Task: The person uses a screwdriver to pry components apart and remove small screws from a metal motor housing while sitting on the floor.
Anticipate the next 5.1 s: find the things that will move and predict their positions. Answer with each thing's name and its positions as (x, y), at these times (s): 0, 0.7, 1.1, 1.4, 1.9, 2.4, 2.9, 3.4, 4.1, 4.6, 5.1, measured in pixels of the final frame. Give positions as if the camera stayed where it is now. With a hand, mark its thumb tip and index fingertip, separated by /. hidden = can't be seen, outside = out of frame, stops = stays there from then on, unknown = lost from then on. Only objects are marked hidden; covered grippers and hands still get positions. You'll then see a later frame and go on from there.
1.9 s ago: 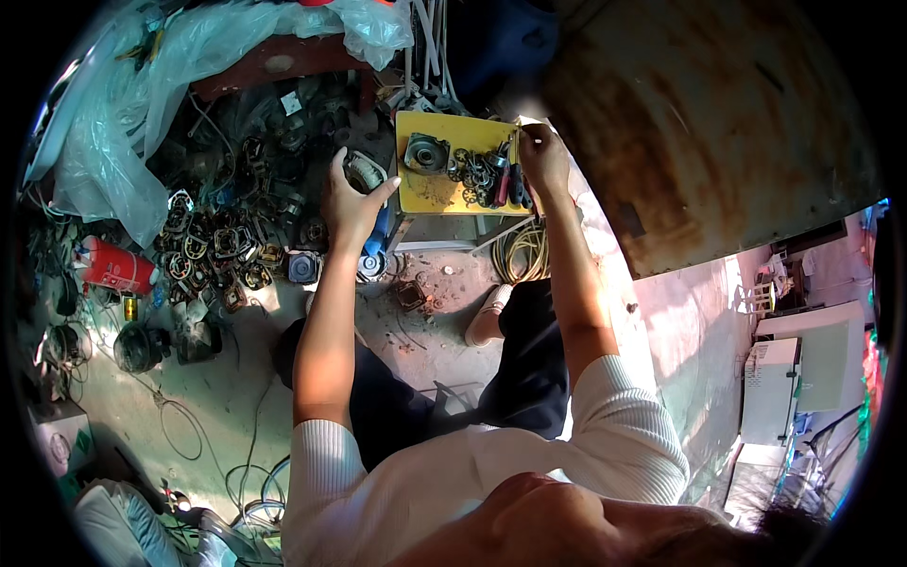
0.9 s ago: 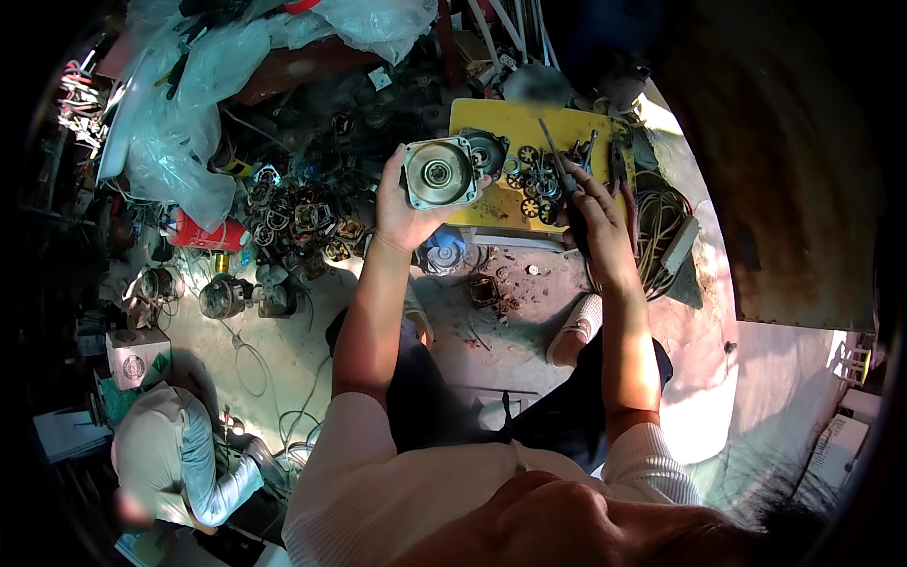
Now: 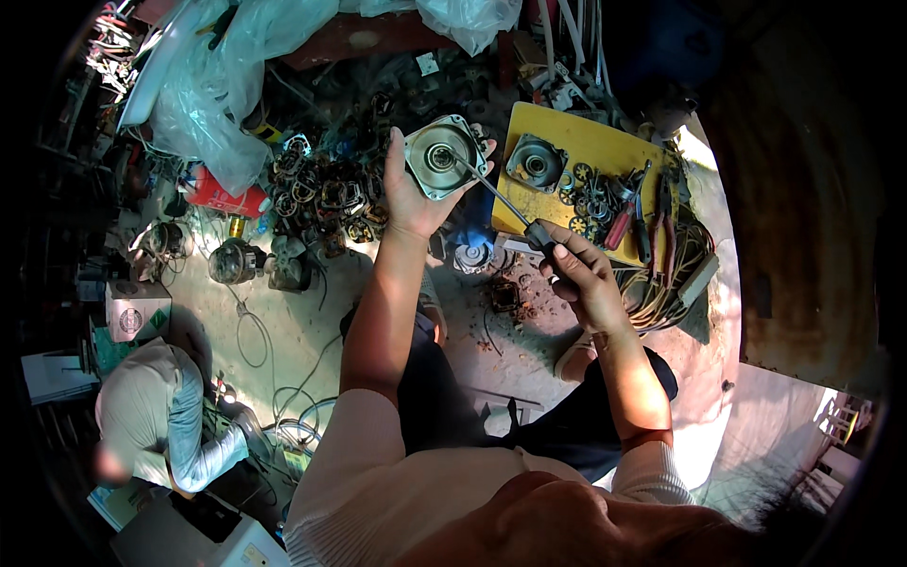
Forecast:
square silver metal motor end cover: (444, 156) (455, 161) (464, 156) (472, 155) (469, 165) (456, 165) (459, 159) (460, 157) (467, 159) (470, 161) (452, 168)
long flat screwdriver with dark blue-grey handle: (524, 221) (521, 231) (513, 239) (513, 238) (510, 236) (510, 239) (519, 237) (524, 241) (520, 244) (509, 237) (522, 240)
left hand: (387, 129)/(458, 118) (407, 131)/(467, 116) (420, 124)/(472, 112) (432, 126)/(476, 115) (438, 138)/(468, 130) (416, 136)/(462, 126) (411, 130)/(464, 118) (409, 131)/(464, 116) (417, 132)/(474, 115) (436, 133)/(477, 122) (409, 140)/(456, 131)
right hand: (556, 246)/(540, 226) (555, 250)/(527, 243) (527, 261)/(506, 241) (529, 249)/(499, 257) (511, 256)/(522, 240) (525, 247)/(507, 260) (538, 245)/(509, 253) (543, 253)/(515, 258) (539, 248)/(503, 255) (515, 252)/(503, 261) (524, 258)/(533, 246)

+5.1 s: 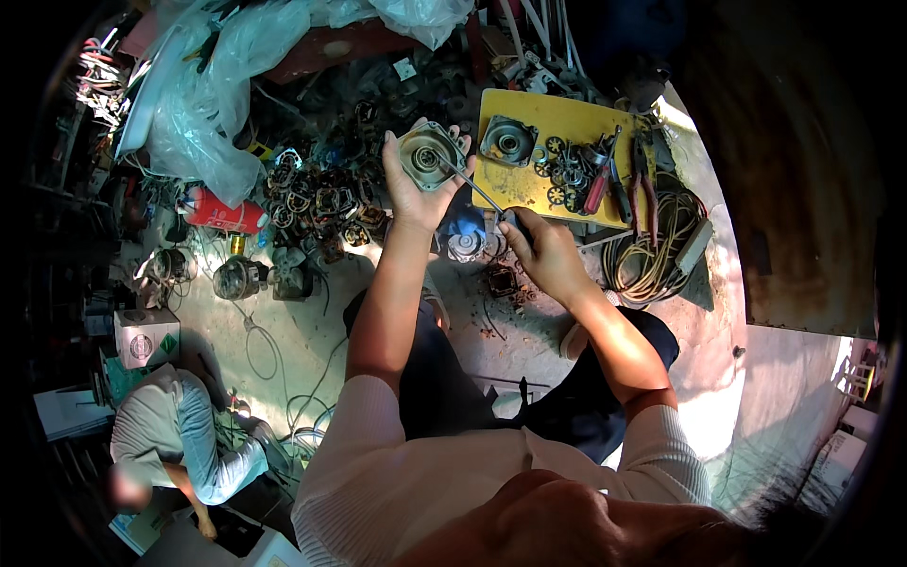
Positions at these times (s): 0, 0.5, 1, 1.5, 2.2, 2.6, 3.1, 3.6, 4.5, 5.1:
square silver metal motor end cover: (428, 156) (465, 153) (487, 154) (485, 153) (506, 168) (524, 184) (529, 180) (521, 183) (506, 187) (496, 184)
long flat screwdriver with dark blue-grey handle: (500, 213) (523, 220) (541, 227) (537, 223) (616, 210) (613, 209) (607, 216) (620, 196) (584, 160) (592, 146)
left hand: (385, 135)/(427, 122) (417, 127)/(462, 117) (438, 125)/(488, 115) (436, 125)/(484, 117) (465, 127)/(529, 141) (491, 135)/(544, 144) (504, 135)/(547, 153) (497, 137)/(534, 152) (498, 148)/(520, 162) (493, 168)/(474, 150)
right hand: (503, 229)/(512, 218) (534, 229)/(531, 253) (553, 223)/(528, 245) (542, 231)/(537, 251) (612, 222)/(616, 215) (612, 224)/(619, 213) (612, 232)/(621, 216) (631, 217)/(631, 213) (574, 178)/(578, 175) (582, 170)/(589, 159)

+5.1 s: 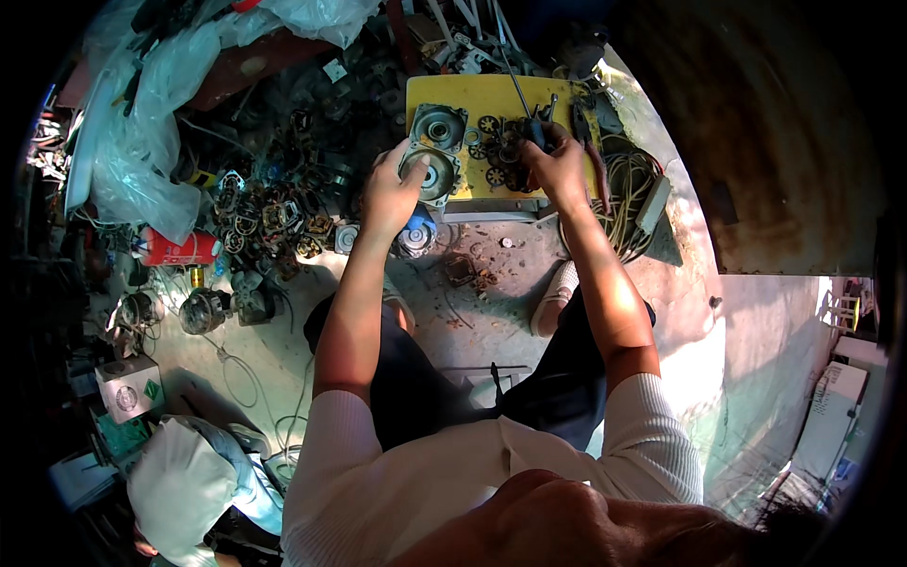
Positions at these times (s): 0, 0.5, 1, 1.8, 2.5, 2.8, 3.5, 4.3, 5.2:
square silver metal motor end cover: (431, 174) (431, 174) (431, 174) (431, 174) (431, 174) (426, 175) (417, 177) (414, 180) (391, 223)
long flat screwdriver with dark blue-grey handle: (530, 119) (520, 129) (498, 189) (500, 214) (561, 210) (569, 158) (517, 182) (487, 206) (543, 245)
left hand: (427, 158)/(407, 142) (464, 158)/(454, 148) (418, 177)/(420, 169) (409, 184)/(407, 173) (454, 208)/(462, 194) (478, 148)/(468, 128) (393, 171)/(384, 175) (393, 173)/(402, 153) (383, 215)/(393, 186)
right hand: (522, 145)/(529, 132) (503, 149)/(507, 142) (503, 208)/(500, 184) (517, 232)/(499, 206) (576, 226)/(561, 204) (583, 179)/(574, 155) (522, 201)/(511, 174) (502, 224)/(480, 202) (560, 254)/(542, 240)

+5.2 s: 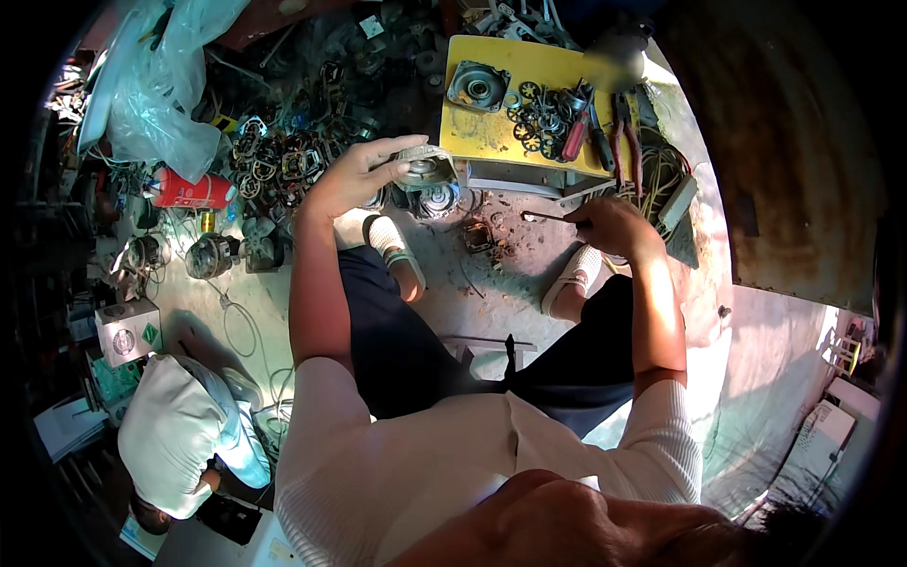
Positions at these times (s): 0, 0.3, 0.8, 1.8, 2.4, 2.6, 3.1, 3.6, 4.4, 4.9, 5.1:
square silver metal motor end cover: (424, 167) (466, 226) (463, 221) (420, 242) (384, 196) stops
square grey metal motor end cover: (478, 86) (478, 86) (478, 86) (478, 86) (478, 86) (478, 86) (474, 85) (498, 155) (494, 229) (480, 244) (482, 217)
long flat screwdriver with dark blue-grey handle: (568, 220) (556, 222) (549, 218) (551, 223) (542, 229) (548, 217) (603, 120) (599, 122) (549, 147) (542, 155) (537, 144)
left hand: (411, 166)/(424, 139) (449, 220)/(454, 201) (448, 214)/(450, 206) (419, 245)/(412, 251) (405, 205)/(401, 207) (394, 144)/(379, 140) (494, 115)/(439, 82) (491, 180)/(462, 131) (502, 253)/(491, 207) (475, 267)/(492, 229) (488, 222)/(484, 205)
right hand: (585, 231)/(567, 214) (574, 229)/(556, 220) (569, 228)/(548, 219) (566, 233)/(553, 220) (557, 241)/(544, 225) (567, 232)/(546, 208) (609, 136)/(598, 119) (601, 141)/(592, 122) (556, 168)/(547, 146) (547, 171)/(540, 146) (547, 168)/(541, 139)

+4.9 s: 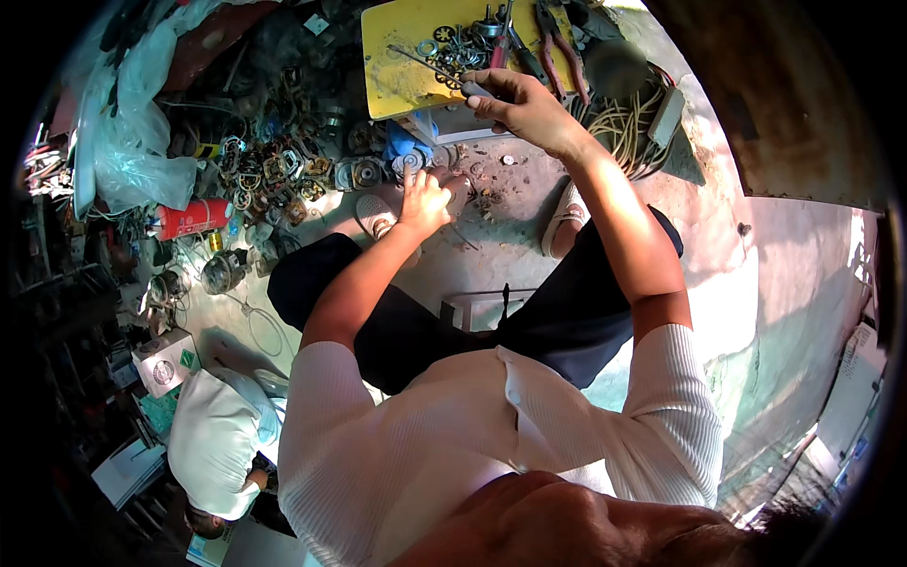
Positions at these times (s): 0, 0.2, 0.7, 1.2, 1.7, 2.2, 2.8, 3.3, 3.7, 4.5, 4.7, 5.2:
square grey metal motor end cover: (449, 191) (432, 163) (390, 118) (323, 101) (325, 100) (321, 94) (340, 86) (367, 77) (376, 58) (363, 61) (358, 65) (350, 65)
long flat screwdriver with dark blue-grey handle: (462, 85) (452, 76) (452, 70) (455, 70) (427, 116) (431, 117) (438, 114) (460, 109) (490, 90) (477, 85) (460, 104) (446, 110)
left hand: (454, 216)/(462, 175) (441, 167)/(442, 152) (408, 140)/(406, 96) (264, 104)/(337, 70) (263, 101)/(342, 63) (268, 102)/(338, 58) (284, 84)/(346, 58) (314, 64)/(378, 49) (402, 49)/(390, 34) (300, 55)/(373, 27) (295, 60)/(365, 29) (300, 65)/(354, 32)
right hand: (467, 98)/(461, 78) (464, 95)/(459, 70) (467, 87)/(461, 64) (472, 88)/(464, 66) (446, 128)/(430, 108) (453, 116)/(433, 111) (454, 121)/(442, 114) (476, 117)/(463, 109) (505, 98)/(493, 91) (491, 102)/(476, 79) (478, 114)/(458, 96) (473, 110)/(445, 101)

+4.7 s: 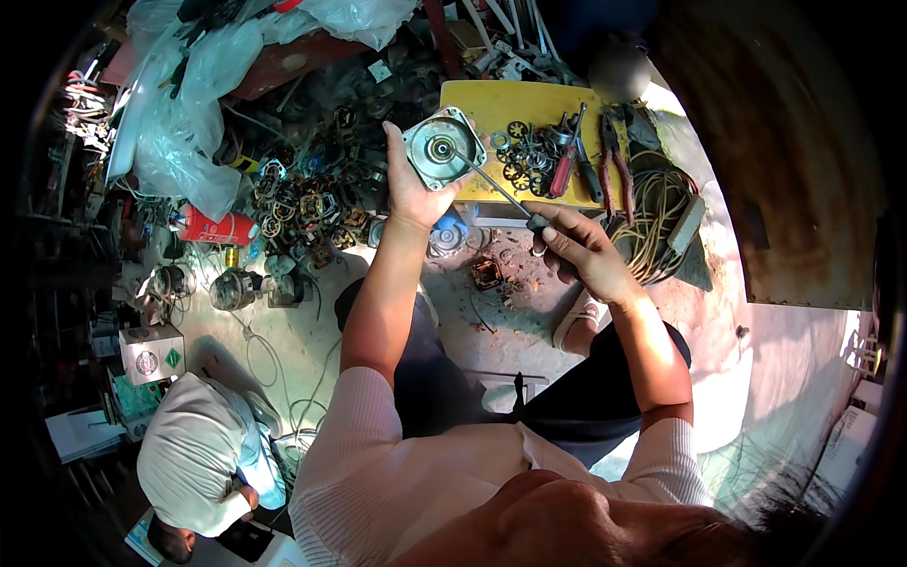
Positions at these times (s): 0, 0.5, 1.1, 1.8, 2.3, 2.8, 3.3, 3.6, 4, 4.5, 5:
square grey metal motor end cover: (442, 149) (439, 151) (437, 150) (426, 154) (417, 157) (420, 160) (421, 161) (418, 154) (416, 159) stops
long flat screwdriver with dark blue-grey handle: (530, 215) (517, 219) (500, 223) (476, 221) (486, 216) (484, 220) (486, 222) (471, 217) (462, 219) (471, 223) (481, 231)
left hand: (380, 123)/(452, 110) (391, 134)/(443, 112) (398, 132)/(443, 112) (387, 141)/(436, 130) (381, 139)/(421, 125) (375, 137)/(426, 119) (390, 138)/(428, 119) (385, 133)/(423, 123) (389, 135)/(426, 134) (384, 140)/(423, 140) (380, 138)/(424, 127)
right hand: (546, 230)/(528, 205) (543, 226)/(516, 208) (514, 228)/(491, 199) (481, 237)/(472, 200) (491, 233)/(480, 196) (495, 236)/(476, 204) (496, 233)/(475, 202) (475, 233)/(463, 197) (472, 244)/(462, 205) (476, 239)/(463, 200) (492, 236)/(468, 209)

